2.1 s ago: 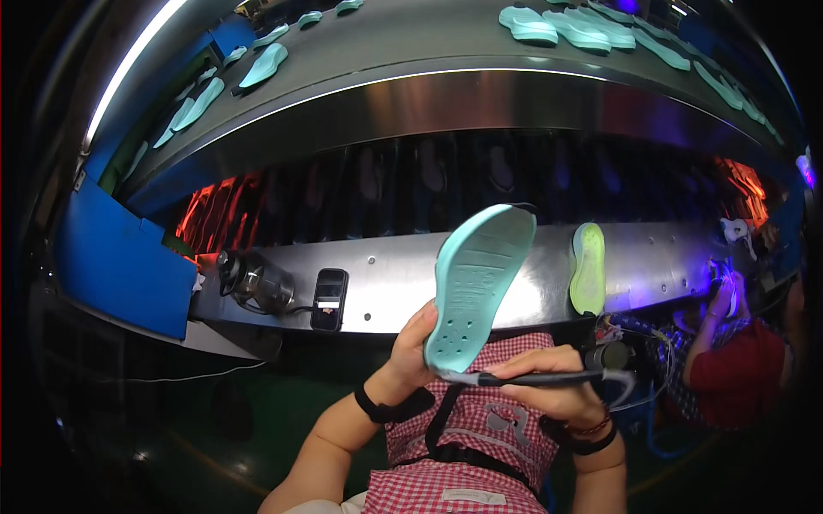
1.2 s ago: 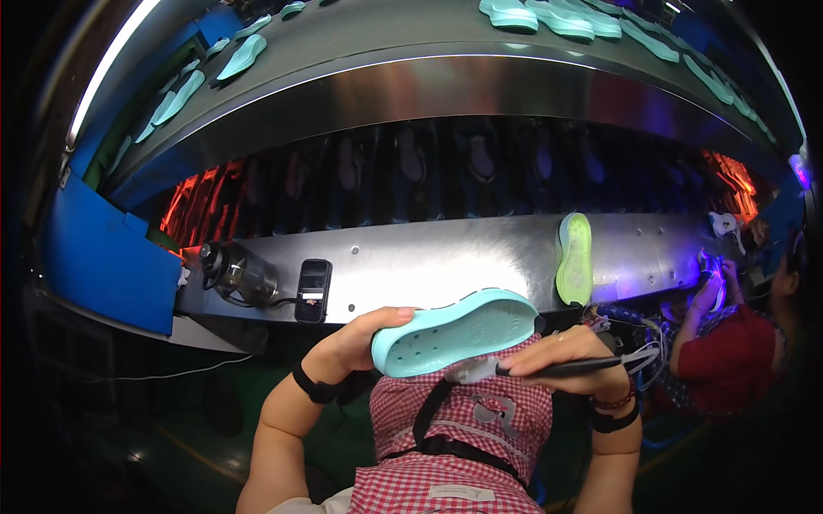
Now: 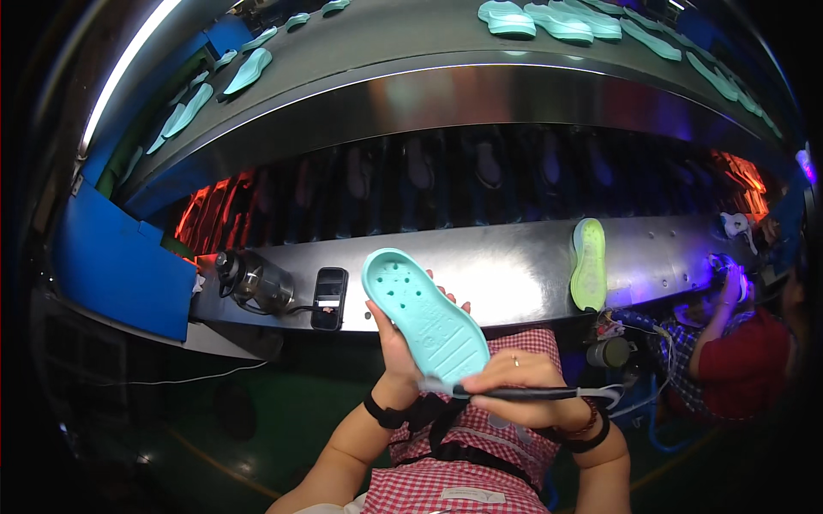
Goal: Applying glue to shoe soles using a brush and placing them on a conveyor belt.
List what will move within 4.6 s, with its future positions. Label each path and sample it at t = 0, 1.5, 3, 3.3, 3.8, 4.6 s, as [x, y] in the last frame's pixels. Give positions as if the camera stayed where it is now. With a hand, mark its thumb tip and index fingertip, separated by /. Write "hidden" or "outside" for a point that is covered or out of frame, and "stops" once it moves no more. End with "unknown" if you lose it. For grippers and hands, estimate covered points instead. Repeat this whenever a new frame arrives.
black-handled glue brush: [504, 392] [503, 387] [513, 329] [523, 298] [569, 304] [582, 310]
turquoise shoe sole: [426, 317] [448, 270] [468, 309] [463, 308] [315, 46] [288, 54]
turquoise shoe sole: [507, 18] [507, 18] [507, 18] [507, 18] [507, 18] outside
left hand: [360, 303]/[428, 270] [390, 286]/[447, 273] [435, 304]/[463, 296] [438, 304]/[465, 296] [273, 64]/[317, 45] [465, 43]/[445, 39]
right hand: [480, 404]/[471, 388] [486, 400]/[479, 384] [505, 337]/[493, 323] [518, 295]/[515, 279] [577, 307]/[566, 294] [588, 309]/[580, 297]

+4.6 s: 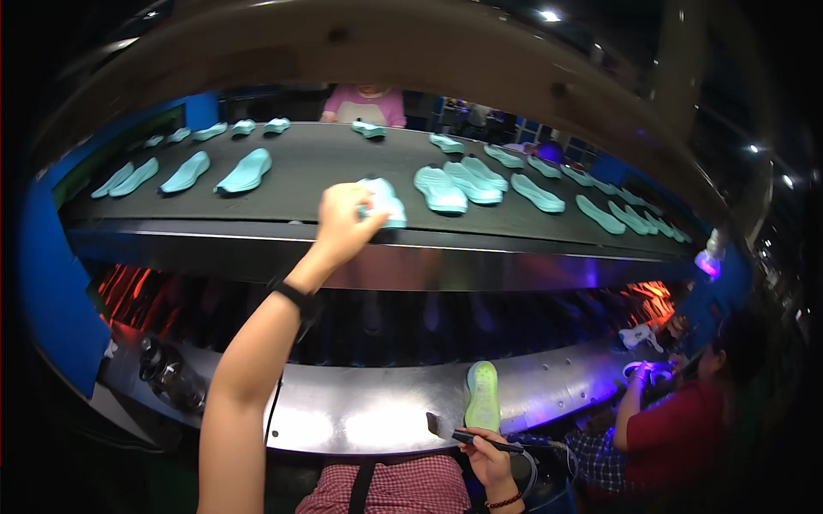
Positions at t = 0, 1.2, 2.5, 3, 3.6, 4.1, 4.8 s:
black-handled glue brush: [473, 439] [387, 458] [424, 447] [426, 472] [429, 475] [418, 475] [416, 472]
turquoise shoe sole: [382, 202] [363, 447] [370, 451] [365, 446] [325, 422] [326, 423] [369, 409]
left hand: [385, 214]/[369, 206] [320, 431]/[364, 427] [320, 422]/[378, 426] [318, 422]/[382, 425] [269, 411]/[333, 400] [266, 405]/[337, 397] [332, 420]/[371, 418]
right hand: [479, 438]/[471, 429] [374, 461]/[369, 449] [411, 453]/[402, 442] [416, 485]/[405, 470] [411, 492]/[401, 480] [404, 484]/[397, 472] [405, 481]/[395, 467]

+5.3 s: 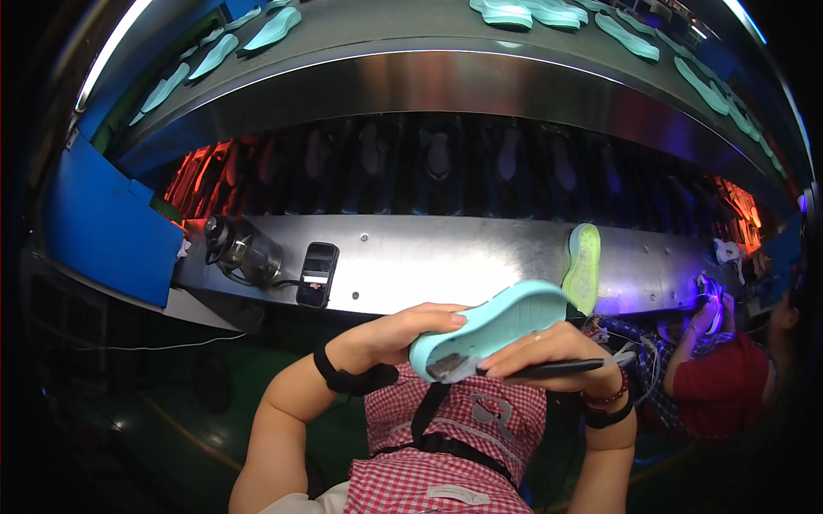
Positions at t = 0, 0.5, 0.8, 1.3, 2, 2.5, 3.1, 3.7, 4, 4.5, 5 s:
black-handled glue brush: [521, 371] [541, 355] [535, 379] [495, 392] [509, 352] [503, 361] [502, 386] [520, 391] [537, 378] [503, 335] [501, 325]
turquoise shoe sole: [491, 329] [462, 331] [419, 314] [412, 309] [409, 292] [436, 259] [452, 253] [474, 339] [465, 330] [471, 300] [460, 286]
left hand: [459, 318]/[481, 323] [416, 313]/[444, 321] [356, 257]/[428, 262] [345, 277]/[414, 257] [321, 263]/[417, 243] [381, 281]/[441, 260] [397, 264]/[449, 251] [460, 320]/[473, 327] [451, 314]/[465, 321] [439, 292]/[467, 288] [424, 285]/[451, 275]
right hand: [519, 388]/[501, 375] [525, 365]/[522, 352] [520, 388]/[517, 368] [479, 399]/[475, 385] [507, 362]/[500, 345] [496, 359]/[492, 344] [487, 404]/[480, 385] [513, 398]/[493, 392] [535, 380]/[512, 377] [496, 341]/[484, 328] [491, 325]/[488, 311]

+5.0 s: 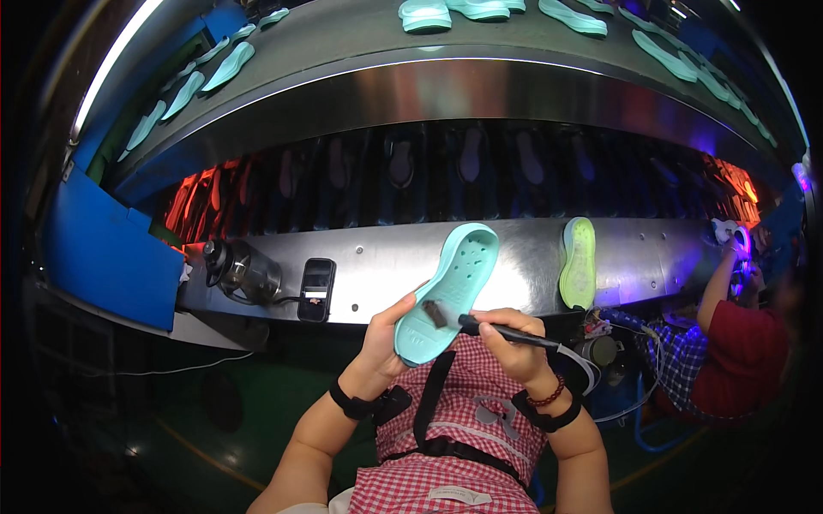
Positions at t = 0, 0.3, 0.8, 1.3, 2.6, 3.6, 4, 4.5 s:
black-handled glue brush: [492, 329] [506, 294] [577, 310] [564, 320] [477, 300] [497, 338] [498, 343] [490, 355]
turquoise shoe sole: [449, 293] [444, 304] [317, 134] [265, 51] stops
turquoise shoe sole: [424, 15] [424, 15] [424, 15] [424, 15] [453, 324] [401, 297] [392, 288] [443, 269]
left hand: [413, 295]/[441, 282] [417, 303]/[444, 289] [266, 162]/[333, 144] [418, 32]/[389, 17] [405, 301]/[452, 293] [337, 293]/[398, 270] [322, 287]/[397, 260] [387, 292]/[442, 280]
right hand: [482, 329]/[478, 316] [495, 292]/[494, 280] [591, 312]/[577, 299] [572, 320]/[564, 304] [462, 307]/[461, 292] [477, 374]/[471, 356] [484, 362]/[480, 342] [478, 367]/[470, 348]

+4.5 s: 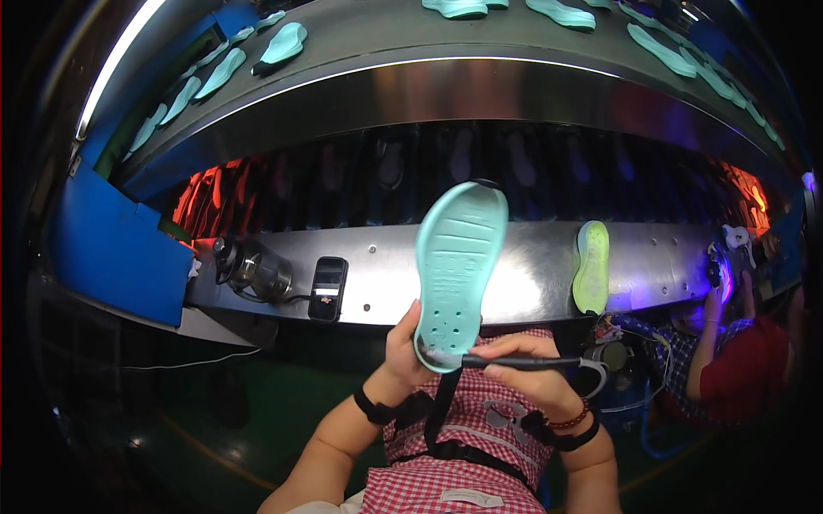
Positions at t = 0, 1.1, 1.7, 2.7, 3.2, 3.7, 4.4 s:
black-handled glue brush: [504, 362] [530, 348] [488, 349] [506, 358] [488, 386] [495, 397] [516, 383]
turquoise shoe sole: [458, 274] [452, 322] [437, 324] [402, 291] [411, 270] [426, 267] [456, 353]
left hand: [400, 296]/[456, 284] [395, 314]/[435, 315] [377, 293]/[438, 284] [327, 273]/[395, 243] [371, 299]/[398, 257] [372, 284]/[398, 247] [442, 330]/[464, 329]
right hand: [491, 374]/[484, 355] [521, 370]/[513, 356] [477, 357]/[473, 344] [500, 369]/[490, 353] [473, 398]/[465, 380] [482, 412]/[471, 396] [524, 386]/[493, 385]

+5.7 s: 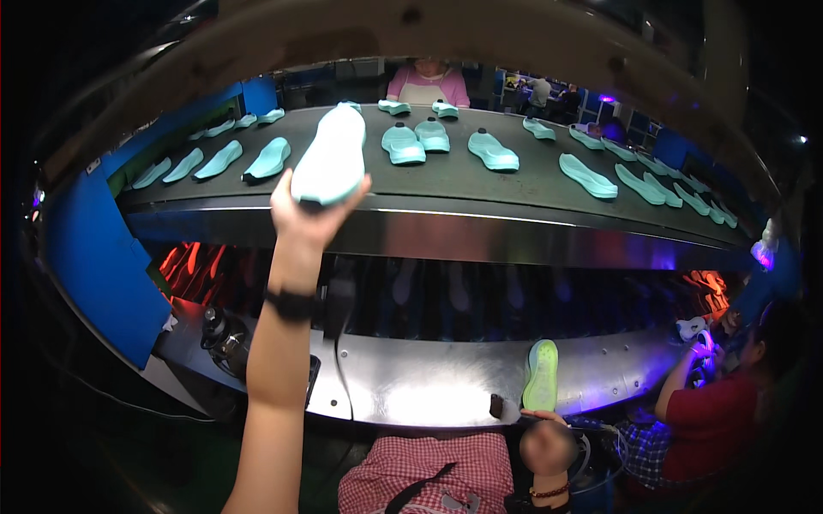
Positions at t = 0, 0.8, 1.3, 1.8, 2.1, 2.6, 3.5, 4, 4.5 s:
black-handled glue brush: [525, 415] [563, 412] [554, 407] [545, 402] [539, 399] [541, 406] [537, 403] [531, 401] [521, 399]
turquoise shoe sole: [331, 157] [301, 160] stops
left hand: [293, 166]/[332, 153] [434, 215]/[431, 202] [448, 216]/[439, 196] [445, 216]/[438, 206] [421, 215]/[415, 207] [405, 219]/[399, 202] [412, 220]/[405, 201] [413, 219]/[408, 200] [407, 225]/[404, 199]
right hand: [543, 425]/[534, 413] [569, 414]/[560, 407] [513, 301]/[509, 292] [489, 278]/[483, 263] [555, 405]/[547, 395] [552, 408]/[546, 398] [547, 404]/[543, 396] [541, 401]/[538, 393] [531, 400]/[530, 392]

